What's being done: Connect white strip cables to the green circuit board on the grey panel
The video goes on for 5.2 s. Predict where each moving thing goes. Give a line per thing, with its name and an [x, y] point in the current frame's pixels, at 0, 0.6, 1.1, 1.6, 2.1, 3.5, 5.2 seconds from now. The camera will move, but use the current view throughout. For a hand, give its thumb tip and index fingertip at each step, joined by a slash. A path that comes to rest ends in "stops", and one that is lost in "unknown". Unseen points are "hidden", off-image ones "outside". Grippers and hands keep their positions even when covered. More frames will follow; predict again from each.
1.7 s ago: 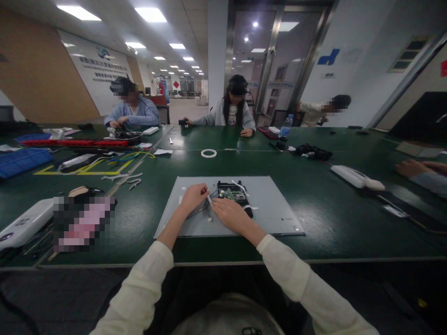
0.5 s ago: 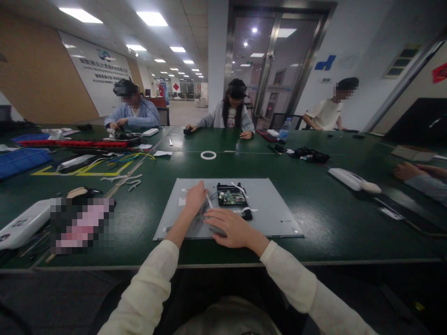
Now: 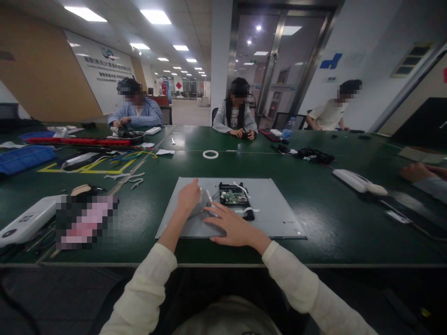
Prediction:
grey metal panel: [230, 206] [231, 206] [234, 205] [267, 201] [300, 201] [323, 198] [323, 198]
green circuit board in black frame: [234, 196] [234, 196] [234, 196] [234, 196] [234, 196] [314, 181] hidden
left hand: [198, 188]/[197, 183] [198, 189]/[197, 184] [197, 188]/[196, 183] [198, 185]/[197, 182] [200, 187]/[199, 182] [211, 192]/[212, 188] [211, 192]/[212, 188]
right hand: [213, 242]/[205, 222] [212, 241]/[204, 222] [214, 238]/[206, 220] [233, 205]/[231, 195] [258, 184]/[262, 180] [306, 181]/[316, 181] unknown

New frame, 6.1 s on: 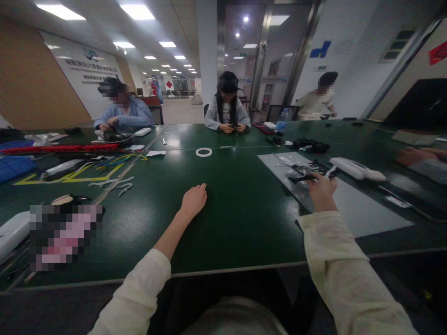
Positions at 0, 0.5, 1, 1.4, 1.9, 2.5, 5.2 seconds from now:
green circuit board in black frame: [297, 170] [279, 166] [222, 189] [221, 197] stops
white strip: hidden hidden [302, 190] [302, 190] [315, 174] [246, 171] [197, 201]
left hand: [206, 192]/[207, 186] [205, 193]/[206, 187] [203, 180]/[202, 171] [220, 203]/[218, 187] [220, 203]/[217, 188] [220, 203]/[217, 188] [215, 202]/[216, 188]

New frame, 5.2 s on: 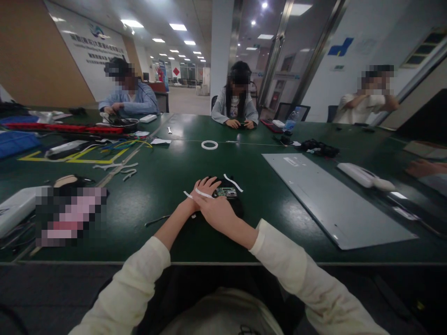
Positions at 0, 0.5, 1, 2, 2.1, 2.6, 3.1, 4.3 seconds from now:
grey metal panel: [327, 194] [327, 194] [329, 195] [313, 195] [306, 194] [272, 195] [247, 206] [227, 205]
green circuit board in black frame: [226, 193] [226, 193] [226, 193] [226, 191] [223, 187] [218, 175] [221, 181] [228, 195]
white strip: hidden [200, 204] [200, 206] [199, 204] [197, 202] [191, 196] [193, 197] [202, 207]
white strip: [203, 194] [208, 195] [210, 199] [208, 197] [206, 195] [197, 186] [202, 188] [212, 200]
left hand: [219, 196]/[221, 182] [224, 199]/[221, 182] [224, 203]/[222, 189] [222, 202]/[221, 187] [221, 198]/[220, 183] [214, 187]/[213, 173] [218, 191]/[217, 177] [226, 206]/[225, 190]

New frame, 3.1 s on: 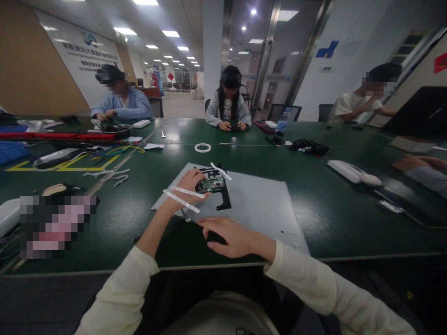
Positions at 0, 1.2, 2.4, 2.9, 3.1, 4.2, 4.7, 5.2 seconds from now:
grey metal panel: [234, 207] [215, 207] stops
green circuit board in black frame: [211, 183] [219, 197] [217, 195] [216, 197] [218, 197] stops
white strip: [182, 201] [192, 211] [127, 247] [127, 248] [135, 246] [173, 246] [177, 245] [190, 220]
white strip: [189, 192] [201, 203] [138, 232] [137, 233] [145, 231] [183, 231] [186, 231] [200, 209]
left hand: [208, 194]/[207, 180] [217, 208]/[216, 192] [165, 225]/[168, 208] [163, 222]/[165, 208] [166, 220]/[169, 207] [197, 219]/[194, 202] [199, 219]/[196, 204] [213, 200]/[212, 182]
right hand: [210, 247]/[205, 242] [207, 275]/[202, 265] [225, 210]/[225, 181] [226, 208]/[223, 183] [229, 207]/[226, 185] [226, 205]/[228, 182] [226, 203]/[229, 180] [238, 188]/[236, 178]

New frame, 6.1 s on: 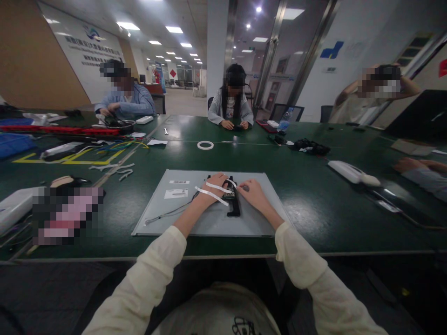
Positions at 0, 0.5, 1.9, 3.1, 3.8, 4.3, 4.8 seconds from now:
white strip: [212, 195] [211, 195] [215, 222] [211, 219] [208, 221] [190, 218] [170, 215]
white strip: [219, 188] [217, 187] [220, 210] [218, 208] [216, 210] [215, 197] [188, 188]
white strip: [231, 182] [231, 180] [240, 206] [239, 207] hidden hidden [238, 207]
left hand: [225, 184]/[229, 181] [224, 185]/[227, 180] [230, 203]/[232, 196] [224, 206]/[223, 200] [220, 206]/[219, 200] unknown
right hand: [237, 187]/[238, 189] [239, 183]/[240, 183] [240, 201]/[244, 207] [247, 204]/[249, 200] [230, 213]/[228, 211] [228, 205]/[226, 203] [196, 206]/[191, 201]

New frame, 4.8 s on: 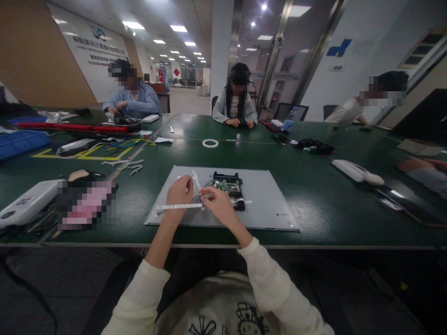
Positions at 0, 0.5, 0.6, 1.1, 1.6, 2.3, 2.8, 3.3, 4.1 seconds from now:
white strip: [180, 207] [184, 210] [183, 209] [183, 210] [182, 212] [190, 209] [188, 204] [194, 202] [195, 203]
white strip: [197, 182] [207, 186] [208, 185] [200, 183] [201, 194] hidden hidden hidden hidden
left hand: [191, 183]/[193, 183] [200, 197]/[201, 188] [198, 196]/[200, 188] [196, 195]/[198, 194] [196, 196]/[200, 192] [201, 191]/[200, 191] [202, 191]/[201, 187] [204, 195]/[203, 186] [205, 196]/[204, 186]
right hand: [205, 199]/[200, 194] [210, 195]/[207, 195] [211, 195]/[208, 195] [205, 196]/[203, 196] [206, 199]/[203, 199] [206, 198]/[201, 200] [206, 204]/[204, 203] [211, 206]/[205, 205] [207, 207]/[205, 204]

